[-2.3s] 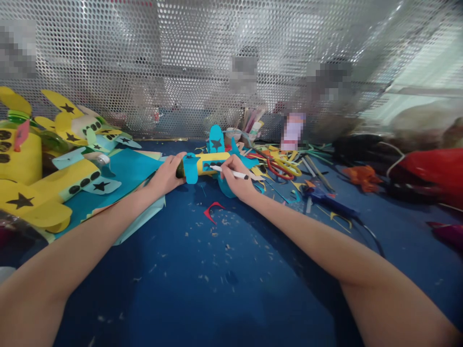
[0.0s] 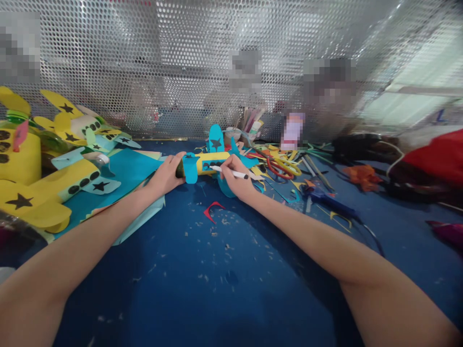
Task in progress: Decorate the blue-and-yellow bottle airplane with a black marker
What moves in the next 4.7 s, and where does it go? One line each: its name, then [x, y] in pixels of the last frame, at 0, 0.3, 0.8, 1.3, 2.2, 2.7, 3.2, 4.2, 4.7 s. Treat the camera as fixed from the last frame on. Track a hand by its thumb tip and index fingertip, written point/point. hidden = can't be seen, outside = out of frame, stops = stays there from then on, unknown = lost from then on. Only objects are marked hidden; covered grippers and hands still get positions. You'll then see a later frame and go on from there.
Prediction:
right hand: [222, 166]/[225, 170] [221, 166]/[225, 170] [220, 163]/[225, 170] [215, 167]/[214, 168] [218, 170]/[212, 176] stops

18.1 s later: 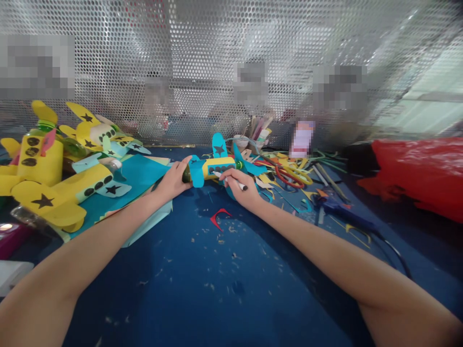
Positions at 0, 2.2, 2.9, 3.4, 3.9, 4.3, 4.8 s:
right hand: [228, 177]/[221, 182] [226, 176]/[219, 180] [226, 175]/[220, 179] [229, 171]/[224, 170] [231, 169]/[229, 175] [227, 179]/[223, 186] [227, 178]/[223, 186]

